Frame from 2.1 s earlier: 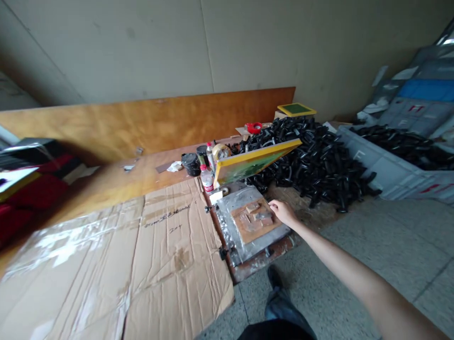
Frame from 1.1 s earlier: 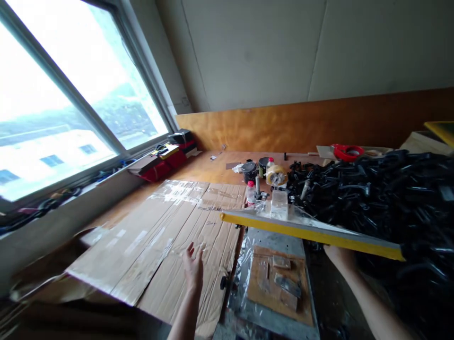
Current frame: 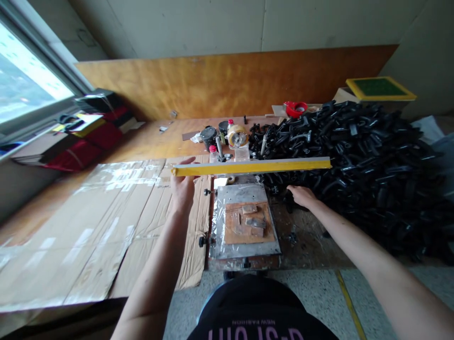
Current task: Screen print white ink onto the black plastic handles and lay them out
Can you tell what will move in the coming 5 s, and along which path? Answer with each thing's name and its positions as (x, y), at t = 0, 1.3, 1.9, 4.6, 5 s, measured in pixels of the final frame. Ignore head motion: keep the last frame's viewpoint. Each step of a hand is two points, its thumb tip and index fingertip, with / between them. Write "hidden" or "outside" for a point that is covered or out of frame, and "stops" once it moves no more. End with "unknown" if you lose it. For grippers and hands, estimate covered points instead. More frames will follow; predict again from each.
yellow-edged screen printing frame: (250, 167) (247, 206) (245, 216) (251, 216) (246, 215)
small squeegee: (242, 154) (242, 154) (241, 211) (243, 183) (241, 210)
black plastic handle: (289, 197) hidden hidden (182, 230) (182, 230)
left hand: (196, 166)/(195, 162) (206, 195)/(212, 195) (218, 222)/(214, 212) (210, 214)/(215, 211) (219, 224)/(216, 215)
right hand: (292, 193)/(286, 191) (272, 201)/(271, 200) (249, 215)/(247, 218) (274, 204)/(274, 201) (248, 212)/(246, 215)

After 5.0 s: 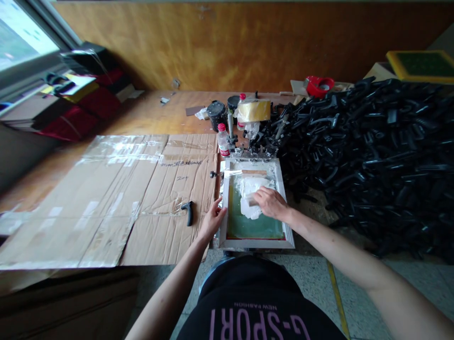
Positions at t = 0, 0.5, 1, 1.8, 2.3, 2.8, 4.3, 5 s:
yellow-edged screen printing frame: (254, 202) (255, 203) (274, 169) (285, 150) (285, 150) (261, 202) (282, 154) (270, 153)
small squeegee: (254, 198) (259, 211) (259, 140) stops
black plastic handle: hidden hidden (260, 202) (175, 209) (179, 220) stops
black plastic handle: hidden hidden hidden (300, 195) (264, 201) hidden (259, 203) (165, 225)
left hand: (226, 209)/(223, 199) (226, 208)/(222, 199) (203, 160)/(218, 162) (187, 208)/(189, 215) (191, 194)/(188, 198) (216, 198)/(223, 195) (196, 155)/(218, 158) (176, 218)/(179, 228)
right hand: (258, 200)/(255, 203) (256, 211)/(253, 211) (284, 174)/(285, 176) (301, 198)/(298, 196) (278, 204)/(267, 196) unknown

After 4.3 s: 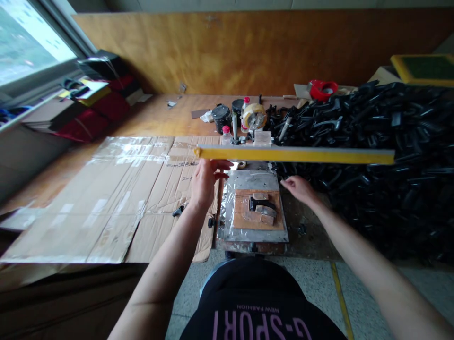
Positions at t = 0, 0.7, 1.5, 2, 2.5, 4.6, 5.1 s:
yellow-edged screen printing frame: (285, 155) (273, 154) (284, 155) (258, 204) (258, 204) (294, 151) (267, 202)
small squeegee: (262, 139) (262, 139) (262, 139) (259, 174) (260, 202) (261, 166) (261, 166)
black plastic handle: (262, 203) (170, 223) (174, 220) stops
black plastic handle: hidden (296, 184) (259, 203) hidden hidden hidden (169, 226)
left hand: (203, 154)/(223, 158) (180, 216)/(183, 226) (206, 153)/(224, 163) (229, 212)/(224, 201) (229, 211)/(226, 203) (200, 162)/(211, 165) (216, 191)/(227, 194)
right hand: (282, 182)/(284, 184) (303, 190)/(295, 186) (266, 207)/(258, 204) (262, 181)/(263, 168) (262, 210)/(260, 212) (263, 202)/(260, 201) unknown

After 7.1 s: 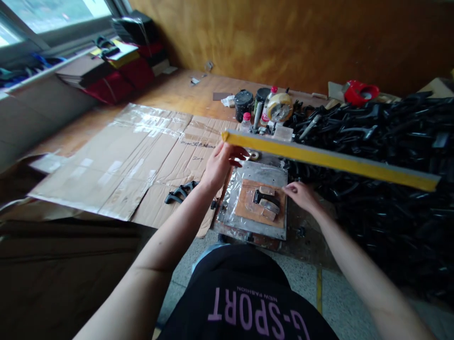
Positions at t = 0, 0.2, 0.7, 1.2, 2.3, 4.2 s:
yellow-edged screen printing frame: (312, 160) (307, 148) stops
black plastic handle: (200, 190) (200, 190) (200, 190) (192, 186) (196, 134) (203, 121)
black plastic handle: (187, 189) (187, 189) (187, 189) (185, 187) (192, 131) (197, 118)
black plastic handle: (181, 193) (181, 193) (181, 193) (178, 188) (185, 128) (192, 117)
black plastic handle: (174, 197) (174, 197) (174, 197) (172, 190) (178, 127) (187, 117)
black plastic handle: (265, 196) (264, 195) (166, 208) (164, 193) (170, 128) (182, 117)
left hand: (229, 135)/(243, 141) (236, 153)/(245, 157) (175, 204)/(185, 208) (176, 194)/(178, 206) (196, 142)/(193, 139) unknown
right hand: (286, 187)/(288, 188) (272, 199)/(274, 200) (200, 202)/(201, 198) (195, 194)/(200, 188) (191, 181)/(192, 172) (353, 191)/(350, 188)

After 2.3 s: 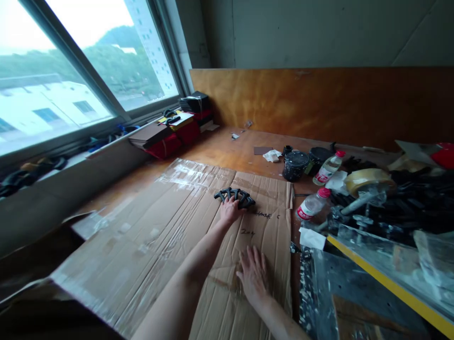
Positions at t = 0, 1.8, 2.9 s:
yellow-edged screen printing frame: (394, 279) (394, 279) outside
black plastic handle: (249, 202) (259, 190) (259, 190)
black plastic handle: (243, 197) (253, 187) (253, 187)
black plastic handle: (236, 195) (249, 186) (249, 186)
black plastic handle: (229, 194) (244, 187) (244, 187)
black plastic handle: (221, 195) (241, 189) (241, 189)
right hand: (240, 272)/(240, 253) outside unknown

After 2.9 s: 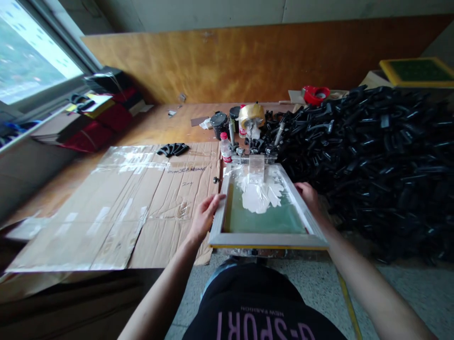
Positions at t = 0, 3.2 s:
left hand: (219, 196)/(225, 195) (227, 208)/(225, 200)

